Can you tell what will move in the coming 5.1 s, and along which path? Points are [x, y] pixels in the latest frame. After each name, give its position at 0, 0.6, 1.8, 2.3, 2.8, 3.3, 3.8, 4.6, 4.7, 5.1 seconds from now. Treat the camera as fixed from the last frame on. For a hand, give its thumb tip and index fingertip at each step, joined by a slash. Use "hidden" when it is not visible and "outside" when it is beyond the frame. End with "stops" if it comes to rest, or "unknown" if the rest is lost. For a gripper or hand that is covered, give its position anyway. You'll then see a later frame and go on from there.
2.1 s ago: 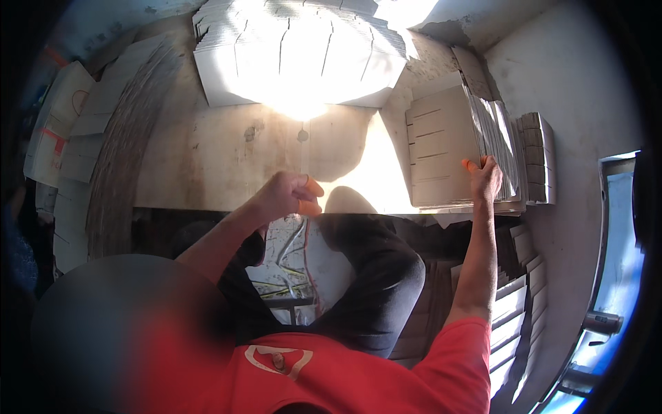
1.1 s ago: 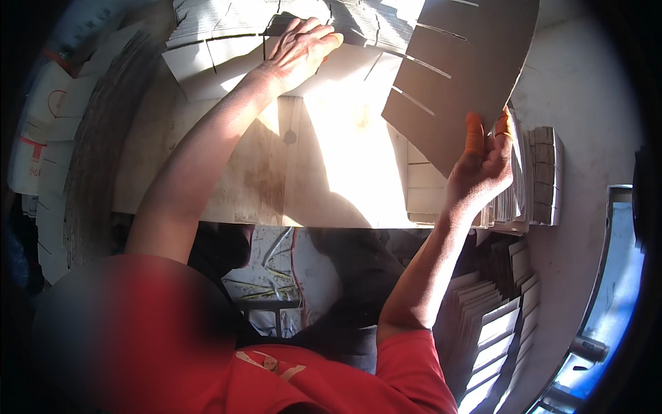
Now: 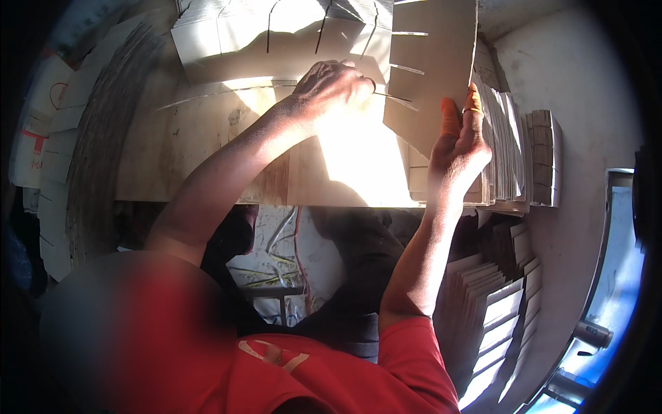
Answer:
short slotted cardboard divider: [432, 67] [433, 75] [430, 50] [426, 66] [410, 81] [419, 68] [415, 65] [422, 72] [422, 73] [415, 78]
long slotted cardboard strip: [274, 87] [302, 147] [306, 152] [306, 163] [307, 165] [314, 185] [309, 191] [316, 198] stops
long slotted cardboard strip: [284, 52] [284, 52] [269, 58] [280, 83] [307, 131] [312, 140] [305, 146] [314, 153] stops
long slotted cardboard strip: hidden hidden hidden [278, 46] [278, 46] [281, 50] [272, 50] [277, 58] [278, 59] [283, 64]
left hand: [358, 104]/[353, 95] [375, 136]/[359, 116] [338, 58]/[338, 56] [379, 110]/[371, 92] [374, 88]/[365, 58] [328, 30]/[338, 21] [325, 26]/[326, 22] [342, 37]/[337, 34] [343, 39]/[337, 36] [349, 53]/[347, 51]
right hand: [452, 103]/[473, 81] [433, 125]/[451, 109] [440, 128]/[449, 101] [425, 138]/[461, 113] [412, 145]/[436, 128] [414, 154]/[436, 131] [414, 148]/[437, 128] [420, 149]/[445, 128] [421, 150]/[446, 129] [420, 150]/[441, 130]

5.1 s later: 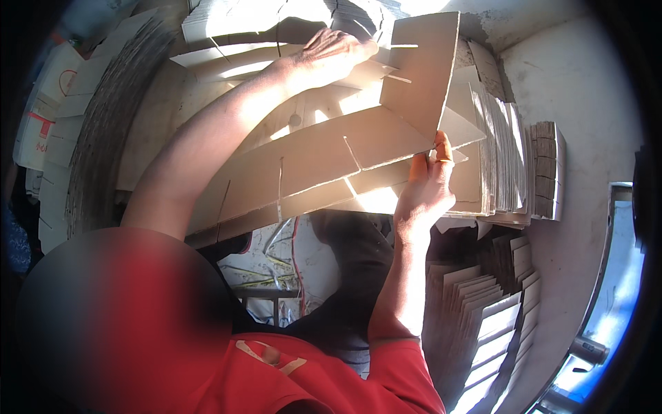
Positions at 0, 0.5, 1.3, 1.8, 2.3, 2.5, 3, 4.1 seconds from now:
short slotted cardboard divider: [419, 85] [417, 90] [419, 81] [409, 91] [393, 117] [399, 126] [398, 147] [398, 147]
long slotted cardboard strip: [312, 199] [311, 190] [311, 203] [307, 192] [291, 184] [287, 183] [286, 174] [286, 174]
long slotted cardboard strip: [312, 157] [312, 152] [311, 167] [307, 157] [294, 158] [288, 151] [290, 142] [276, 140]
long slotted cardboard strip: [284, 64] [305, 102] [310, 116] [306, 116] [291, 120] [288, 118] [291, 102] [225, 123]
long slotted cardboard strip: hidden [284, 46] [278, 49] [277, 52] [281, 80] [289, 75] [231, 83] [231, 83]
short slotted cardboard divider: [465, 171] [465, 171] [465, 171] [465, 171] [465, 171] [465, 171] [465, 171] [532, 117]
left hand: [352, 57]/[351, 54] [379, 97]/[371, 78] [334, 32]/[338, 28] [353, 40]/[347, 40] [352, 75]/[342, 64] [313, 73]/[314, 47] [193, 109]/[198, 91] [243, 154]/[239, 118]
right hand: [419, 156]/[441, 136] [413, 152]/[430, 136] [413, 160]/[430, 142] [412, 159]/[430, 135] [409, 164]/[410, 152] [415, 160]/[420, 156] [457, 189]/[487, 178] [534, 188]/[566, 156]

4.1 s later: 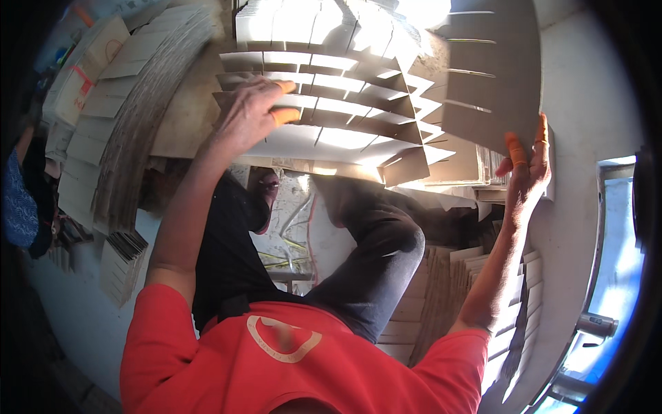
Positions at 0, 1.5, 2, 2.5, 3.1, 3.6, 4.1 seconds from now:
long slotted cardboard strip: [319, 141] [270, 139] [274, 143] [275, 142] [307, 146] stops
long slotted cardboard strip: [319, 108] [288, 106] stops
long slotted cardboard strip: [316, 62] [316, 62] [316, 62] [316, 62] [304, 67] [299, 67] [262, 54]
short slotted cardboard divider: [493, 78] [384, 100] [379, 103] [379, 106] [379, 107] [367, 114] [373, 112]
left hand: [293, 115]/[293, 88] [331, 134]/[327, 133] [336, 134]/[332, 133] [339, 135]/[333, 132] [328, 62]/[321, 62] [327, 60]/[330, 57] [292, 96]/[300, 68]
right hand: [511, 136]/[533, 114] [410, 145]/[419, 110] [401, 149]/[411, 118] [397, 157]/[400, 146] [398, 154]/[402, 145] [389, 164]/[393, 128] [469, 152]/[485, 144]

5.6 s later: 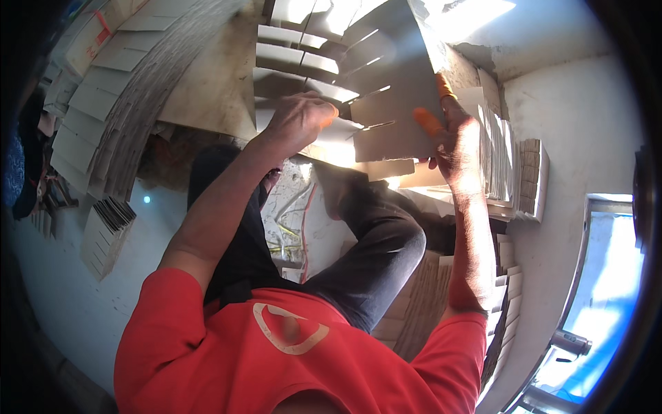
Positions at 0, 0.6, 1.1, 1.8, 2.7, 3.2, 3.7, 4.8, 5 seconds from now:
short slotted cardboard divider: [441, 119] [441, 119] [441, 119] [436, 122] [431, 124] hidden hidden [411, 107] hidden
long slotted cardboard strip: [310, 129] [314, 132] [320, 130] [327, 131] [318, 125] [318, 125] [310, 124] [351, 133] hidden
long slotted cardboard strip: [305, 90] [305, 90] [305, 90] [305, 90] [305, 90] [301, 87] [290, 81] [341, 90] hidden
long slotted cardboard strip: [305, 62] [305, 62] [305, 62] [305, 62] [305, 62] [305, 62] [305, 62] [337, 65] hidden
long slotted cardboard strip: [303, 39] [303, 39] [303, 39] [303, 39] [303, 39] [303, 39] [303, 39] [332, 43] hidden
short slotted cardboard divider: [411, 116] [411, 116] [411, 116] [403, 115] [399, 119] hidden hidden [371, 96] hidden
short slotted cardboard divider: [391, 88] [365, 84] [367, 86] [357, 103] [358, 106] hidden hidden [319, 85] hidden
short slotted cardboard divider: hidden [471, 134] [471, 134] [471, 134] [480, 136] [369, 57] [308, 48] [261, 76] hidden
left hand: [325, 119]/[333, 113] [327, 116]/[336, 109] [331, 116]/[337, 109] [326, 125]/[335, 104] [289, 110]/[286, 82] [285, 110]/[286, 99] [288, 111]/[289, 100] [310, 109]/[324, 69] [320, 93]/[333, 58]
right hand: [419, 115]/[435, 81] [380, 125]/[383, 99] [377, 133]/[376, 131] [449, 138]/[451, 125] [507, 160]/[502, 169] [439, 98]/[460, 63] [386, 76]/[393, 47] [413, 88]/[438, 80] [388, 108]/[395, 90]

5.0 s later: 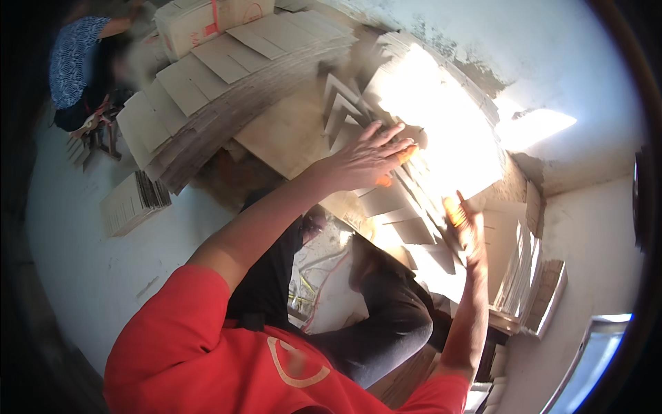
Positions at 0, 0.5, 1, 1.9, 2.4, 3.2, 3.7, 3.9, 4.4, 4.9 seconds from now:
short slotted cardboard divider: [499, 248] [499, 248] [499, 248] [499, 248] [536, 201] [524, 191] [518, 195] [514, 194] [508, 195] [507, 189]
long slotted cardboard strip: hidden hidden [426, 132] [426, 132] [426, 132] [415, 136] [411, 142] [416, 148] [412, 154] [412, 188]
left hand: [391, 178]/[413, 150] [369, 152]/[381, 145] [229, 80]/[231, 65] [293, 123]/[303, 97] [439, 134]/[446, 121] [464, 151]/[464, 152] [463, 178]/[464, 174] [474, 198]/[475, 190] [468, 203]/[469, 195] [468, 219]/[472, 201]
right hand: [444, 210]/[454, 194] [478, 225]/[492, 202] [492, 284]/[498, 276] [503, 279]/[507, 282] [528, 239]/[538, 239] [518, 228]/[529, 224] [520, 232]/[525, 223] [511, 228]/[519, 223] [503, 226]/[511, 225] [496, 225]/[502, 221]

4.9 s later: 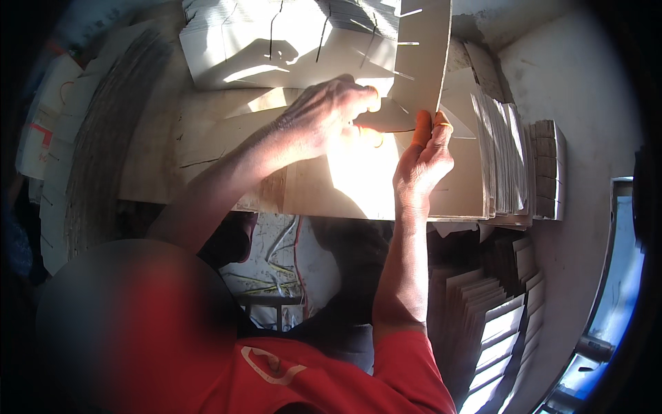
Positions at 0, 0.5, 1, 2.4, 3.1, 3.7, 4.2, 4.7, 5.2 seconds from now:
short slotted cardboard divider: [419, 62] [422, 45] [411, 53] [411, 67] [408, 62] [412, 70] [414, 74] [411, 74] [407, 79]
long slotted cardboard strip: [295, 129] [308, 131] [303, 136] [301, 154] [303, 171] [305, 175] [308, 169] [303, 173] [302, 160]
long slotted cardboard strip: [288, 54] [283, 53] [268, 69] [299, 126] [297, 134] [301, 141] [307, 138] [305, 141] [302, 132]
long slotted cardboard strip: hidden hidden [265, 43] [265, 43] [271, 54] [269, 65] [269, 72] [266, 76] [277, 91]
left hand: [371, 134]/[364, 105] [321, 33]/[330, 25] [336, 56]/[337, 55] [353, 55]/[347, 21] [331, 34]/[334, 32] [340, 52]/[344, 50] [352, 68]/[357, 65] [351, 71]/[352, 67] [371, 86]/[362, 75]
right hand: [423, 118]/[431, 108] [447, 124]/[432, 104] [418, 123]/[430, 105] [426, 150]/[411, 135] [414, 151]/[408, 138] [412, 154]/[415, 141] [415, 153]/[412, 140] [423, 155]/[410, 139] [401, 145]/[403, 147]

